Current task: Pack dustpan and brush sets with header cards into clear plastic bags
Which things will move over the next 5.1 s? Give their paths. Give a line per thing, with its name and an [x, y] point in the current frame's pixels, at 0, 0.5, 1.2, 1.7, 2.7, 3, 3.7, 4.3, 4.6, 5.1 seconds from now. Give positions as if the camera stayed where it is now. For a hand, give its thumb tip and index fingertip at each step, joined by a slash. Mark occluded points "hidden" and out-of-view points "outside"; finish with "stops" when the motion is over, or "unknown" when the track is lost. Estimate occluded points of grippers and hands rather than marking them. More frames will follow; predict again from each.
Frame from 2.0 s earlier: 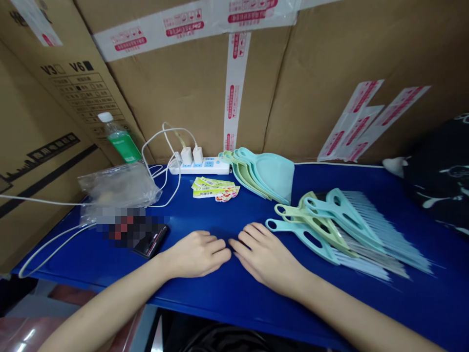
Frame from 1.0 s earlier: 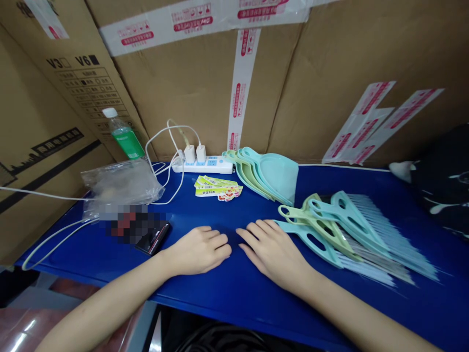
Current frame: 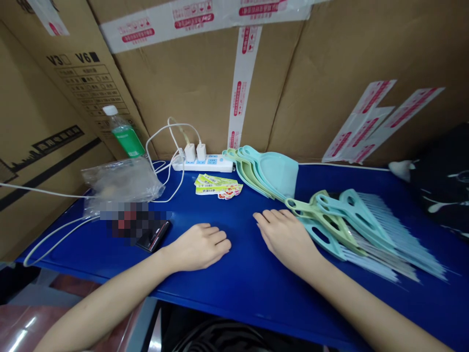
left hand: [229, 249]/[219, 253] [228, 245]/[225, 243] [228, 243]/[229, 241] [227, 240]/[230, 238] [230, 245]/[219, 249] [231, 246]/[219, 250] [229, 245]/[218, 249] [230, 244]/[226, 245] [235, 241]/[234, 242] [262, 192]/[271, 187]
right hand: [263, 221]/[256, 221] [238, 237]/[237, 218] [240, 234]/[244, 219] [247, 227]/[243, 212] [249, 223]/[251, 216] [246, 228]/[249, 223] [246, 226]/[252, 222] [249, 228]/[247, 209] [247, 230]/[253, 225] [247, 230]/[250, 220]

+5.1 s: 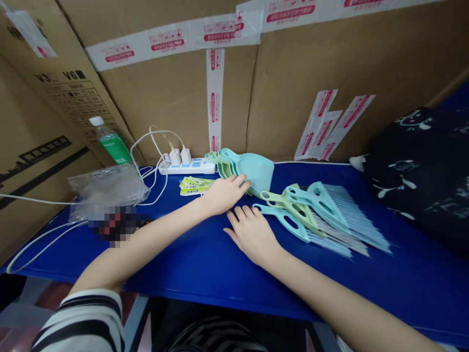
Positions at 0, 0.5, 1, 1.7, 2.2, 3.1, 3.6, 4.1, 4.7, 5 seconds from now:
light blue dustpan: [254, 170] [253, 169] [217, 179] [208, 203] [220, 225] [226, 226] stops
light blue hand brush: [329, 205] [329, 205] [329, 205] [329, 205] [329, 205] [328, 198] [307, 190] [281, 210] [266, 218] [267, 224]
left hand: [237, 189]/[245, 185] [244, 182]/[244, 185] [212, 197]/[212, 202] [197, 226]/[200, 229] [215, 247]/[212, 252] [218, 255]/[224, 254] stops
right hand: [226, 226]/[228, 217] [226, 225]/[227, 215] [227, 226]/[231, 220] [247, 223]/[234, 214] [255, 198]/[254, 206] [281, 194]/[282, 192] [264, 193]/[261, 188] [238, 222]/[231, 213] [234, 233]/[216, 228] [238, 235]/[235, 231]

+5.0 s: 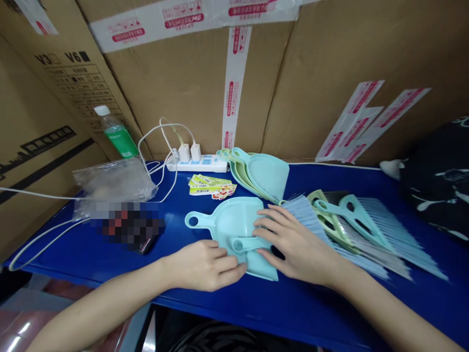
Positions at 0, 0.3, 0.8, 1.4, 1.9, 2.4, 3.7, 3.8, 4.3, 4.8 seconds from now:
light blue dustpan: [240, 231] [241, 233] [239, 237] [244, 245] [249, 252] [250, 255] [257, 259] [257, 258] [255, 256] [254, 256]
light blue hand brush: [286, 232] [286, 236] [283, 243] [254, 253] [248, 252] [249, 253] [253, 254] [253, 253] [250, 251] [248, 250]
left hand: [235, 268]/[243, 265] [229, 253]/[236, 249] [199, 212]/[204, 213] [196, 212]/[197, 214] [200, 216]/[208, 212] [208, 217]/[212, 218] [223, 226]/[227, 227] [223, 227]/[227, 227] [221, 227]/[223, 230] [222, 229]/[223, 231]
right hand: [257, 245]/[252, 239] [254, 243]/[251, 240] [253, 236]/[247, 236] [230, 238]/[230, 235] [226, 232]/[222, 230] [234, 248]/[221, 214] [230, 249]/[218, 216] [230, 249]/[218, 216] [233, 246]/[230, 233] [234, 245]/[229, 235]

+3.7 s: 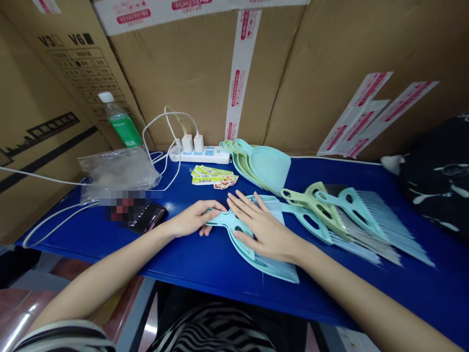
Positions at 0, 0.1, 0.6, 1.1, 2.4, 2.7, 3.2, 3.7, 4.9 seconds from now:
light blue dustpan: [256, 242] [257, 242] [254, 240] [253, 239] [254, 239] [254, 240] [253, 239] [247, 236] [247, 235]
light blue hand brush: [254, 236] [254, 235] [251, 233] [250, 233] [250, 233] [250, 233] [249, 233] [240, 229] [241, 229]
left hand: [224, 212]/[228, 214] [224, 212]/[228, 214] [223, 213]/[224, 217] [223, 214]/[224, 217] [225, 214]/[224, 217] [224, 215]/[224, 218] [221, 215]/[222, 218] [208, 214]/[215, 217] [208, 214]/[215, 217]
right hand: [231, 233]/[220, 203] [231, 233]/[220, 203] [234, 231]/[232, 219] [234, 230]/[231, 220] [234, 231]/[232, 220] [235, 231]/[232, 221] [232, 232]/[229, 221] [243, 189]/[232, 190] [227, 180]/[231, 185]

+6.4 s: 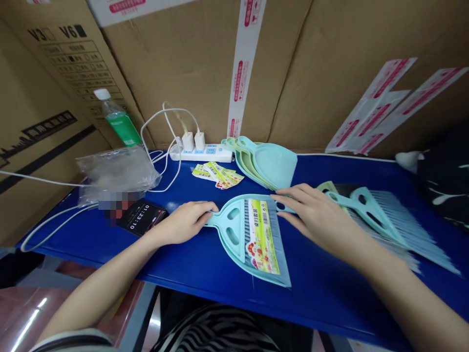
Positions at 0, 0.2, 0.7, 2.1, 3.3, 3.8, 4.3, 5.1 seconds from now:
yellow-green printed header card: [262, 237] [259, 238] [259, 239] [265, 240] [268, 245] stops
right hand: [278, 208]/[266, 199] [279, 205]/[273, 207] [284, 200]/[278, 204] [286, 200]/[267, 198] [283, 189]/[278, 190] [285, 187]/[269, 187] [284, 186]/[269, 183] [300, 188]/[279, 183]

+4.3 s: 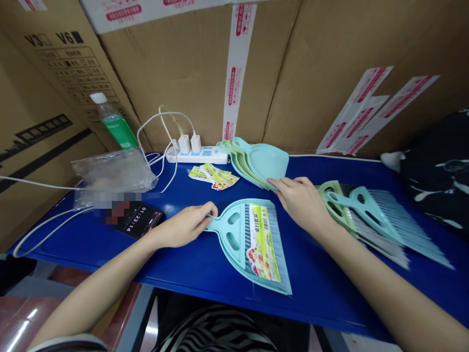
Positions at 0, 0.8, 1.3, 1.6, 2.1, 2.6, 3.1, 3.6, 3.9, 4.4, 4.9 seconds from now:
light blue dustpan: [251, 244] [250, 244] [252, 245] [254, 245] [256, 247] [256, 248] [256, 248] [258, 255] [258, 257] [259, 252] [260, 252]
light blue hand brush: [243, 236] [243, 235] [244, 236] [246, 238] [249, 240] [249, 241] [249, 241] [250, 246] [251, 248] [253, 243] [253, 243]
yellow-green printed header card: [262, 243] [263, 243] [265, 243] [266, 246] [269, 247] [270, 248] [271, 248] [272, 254] [273, 257] [275, 252] [275, 252]
left hand: [212, 218]/[214, 223] [213, 217]/[215, 222] [212, 218]/[216, 223] [212, 218]/[218, 223] [213, 221]/[218, 226] [213, 221]/[219, 226] [213, 222]/[219, 227] [213, 226]/[220, 231] [214, 227]/[221, 232] [210, 208]/[206, 216] [173, 191]/[177, 193]
right hand: [278, 186]/[263, 184] [292, 188]/[272, 183] [256, 210]/[247, 201] [247, 228]/[240, 207] [259, 207]/[248, 199] [265, 205]/[248, 200] [274, 204]/[253, 199] [269, 205]/[253, 206] [270, 206]/[256, 211] [272, 206]/[260, 208] [273, 205]/[258, 207]

